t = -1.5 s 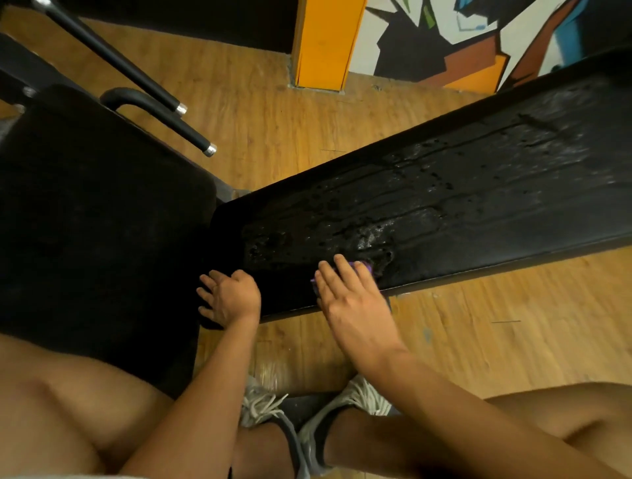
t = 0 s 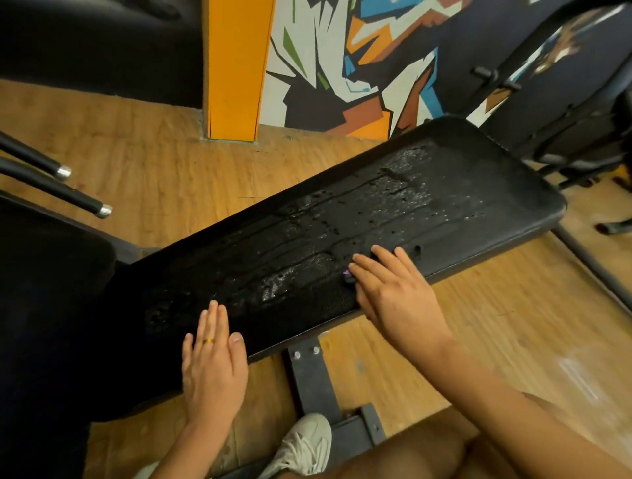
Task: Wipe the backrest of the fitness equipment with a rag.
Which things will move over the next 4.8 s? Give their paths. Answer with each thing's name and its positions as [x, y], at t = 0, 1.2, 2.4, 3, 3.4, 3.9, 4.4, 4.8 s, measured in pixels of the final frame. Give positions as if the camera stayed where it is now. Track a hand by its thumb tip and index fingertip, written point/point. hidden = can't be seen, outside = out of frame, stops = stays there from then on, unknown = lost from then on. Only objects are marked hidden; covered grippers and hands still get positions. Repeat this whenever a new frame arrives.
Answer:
grey and purple rag: [355, 276] [411, 251] [518, 205] [471, 163] [472, 167] [433, 137] [479, 153] [471, 153]
left hand: [233, 332]/[218, 308] [233, 333]/[217, 308] [379, 272]/[354, 236] [379, 272]/[353, 236] [376, 272]/[353, 243] stops
right hand: [359, 284]/[353, 266] [416, 254]/[412, 241] [526, 211]/[513, 195] [480, 162]/[468, 151] [474, 168]/[471, 150] [434, 140]/[426, 133] [460, 150]/[463, 152] [467, 163]/[476, 154]

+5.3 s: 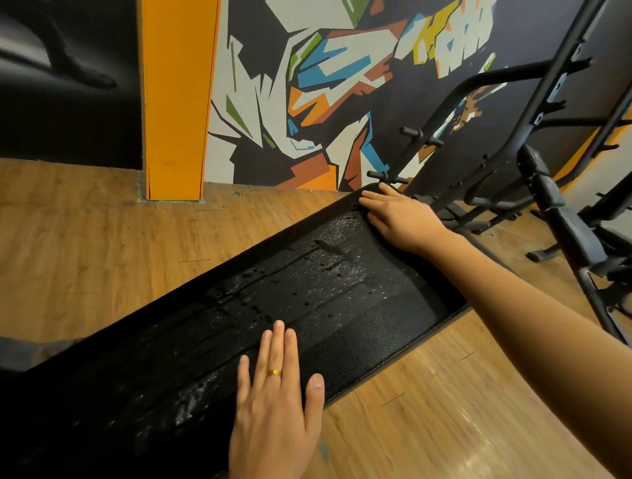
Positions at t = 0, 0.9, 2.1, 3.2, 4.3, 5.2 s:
grey and purple rag: [367, 209] [372, 223] [393, 292] [336, 335] hidden hidden
left hand: [313, 368]/[289, 336] [313, 371]/[290, 335] [304, 380]/[285, 327] [242, 363]/[224, 330] [239, 366]/[215, 331] [238, 366]/[216, 330]
right hand: [368, 212]/[361, 200] [373, 228]/[365, 211] [397, 310]/[395, 285] [342, 376]/[331, 337] [272, 329]/[270, 293] [268, 326]/[267, 291]

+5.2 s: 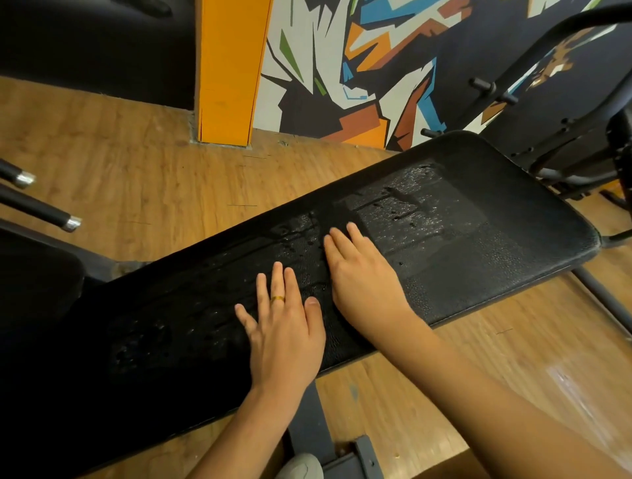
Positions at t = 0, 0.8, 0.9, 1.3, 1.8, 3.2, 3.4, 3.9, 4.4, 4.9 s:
grey and purple rag: hidden hidden hidden [321, 204] [369, 273] [472, 242] [499, 223] [476, 198] [463, 185] [441, 170]
left hand: [309, 298]/[284, 264] [309, 297]/[284, 264] [307, 296]/[284, 265] [308, 294]/[284, 264] [308, 293]/[284, 261] [325, 280]/[297, 248] [363, 270]/[335, 236] [366, 270]/[336, 237] stops
right hand: [334, 267]/[333, 233] [338, 271]/[338, 239] [321, 240]/[323, 216] [321, 247]/[321, 221] [381, 326]/[367, 291] [476, 263]/[470, 230] [503, 238]/[495, 206] [481, 213]/[478, 187] [470, 196]/[465, 188] [449, 177]/[440, 168]

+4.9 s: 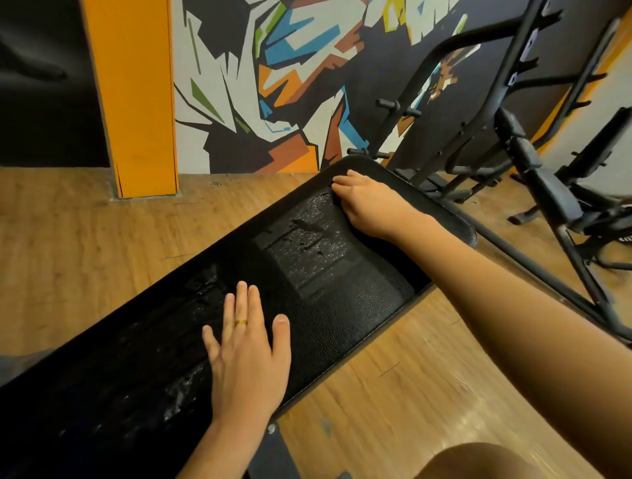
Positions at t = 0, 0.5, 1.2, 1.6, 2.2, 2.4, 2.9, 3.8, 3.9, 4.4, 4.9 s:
grey and purple rag: [339, 196] [367, 223] [309, 292] hidden hidden hidden hidden hidden hidden [318, 266] [350, 229]
left hand: [277, 316]/[247, 282] [275, 318]/[246, 283] [230, 321]/[206, 293] stops
right hand: [346, 201]/[338, 193] [375, 229]/[358, 213] [333, 337]/[313, 300] [246, 294]/[249, 251] [227, 259]/[237, 234] [241, 285]/[246, 251] [290, 352]/[279, 316] [311, 328]/[298, 292] [345, 287]/[339, 263] [326, 317]/[317, 282] [355, 236]/[351, 227]

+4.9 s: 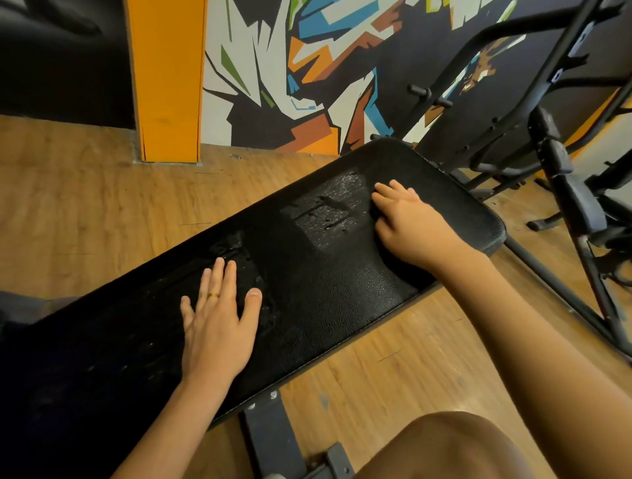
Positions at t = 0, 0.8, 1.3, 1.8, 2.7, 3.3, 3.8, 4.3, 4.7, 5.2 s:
grey and purple rag: [377, 209] [346, 164] [378, 219] hidden hidden [279, 230] [282, 224] [278, 189] [290, 211] [301, 203]
left hand: [253, 286]/[228, 259] [252, 288]/[227, 257] [251, 289]/[227, 259] [251, 289]/[227, 258] [251, 289]/[228, 258] [242, 254]/[228, 235] [280, 220]/[256, 203] [291, 197]/[274, 183] [304, 220]/[288, 198] [296, 211]/[305, 183]
right hand: [382, 217]/[378, 208] [348, 168]/[343, 167] [384, 227]/[368, 206] [292, 283]/[285, 244] [279, 271]/[279, 245] [331, 251]/[330, 210] [393, 206]/[396, 171] stops

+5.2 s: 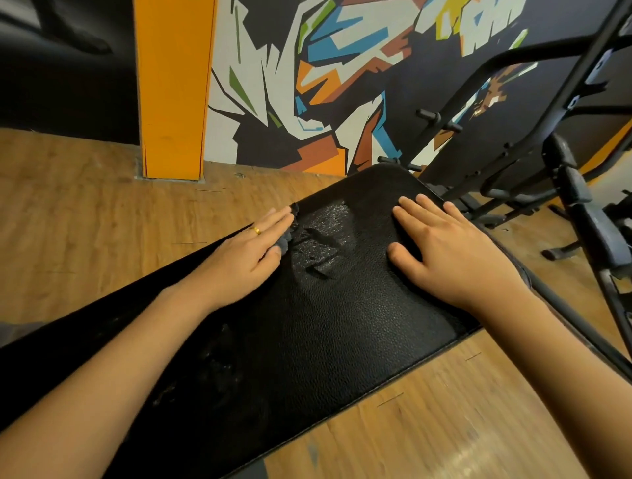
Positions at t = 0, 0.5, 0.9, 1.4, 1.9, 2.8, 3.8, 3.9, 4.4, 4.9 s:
grey and purple rag: [283, 235] [318, 208] [305, 215] [345, 197] [260, 252] [337, 289] [317, 264] [303, 254] [276, 232] [348, 197]
left hand: [277, 244]/[290, 212] [315, 213]/[333, 193] [294, 222]/[315, 205] [332, 203]/[354, 188] [254, 266]/[266, 237] [350, 327]/[347, 272] [316, 276]/[304, 235] [300, 264]/[288, 229] [271, 239]/[289, 206] [345, 199]/[364, 177]

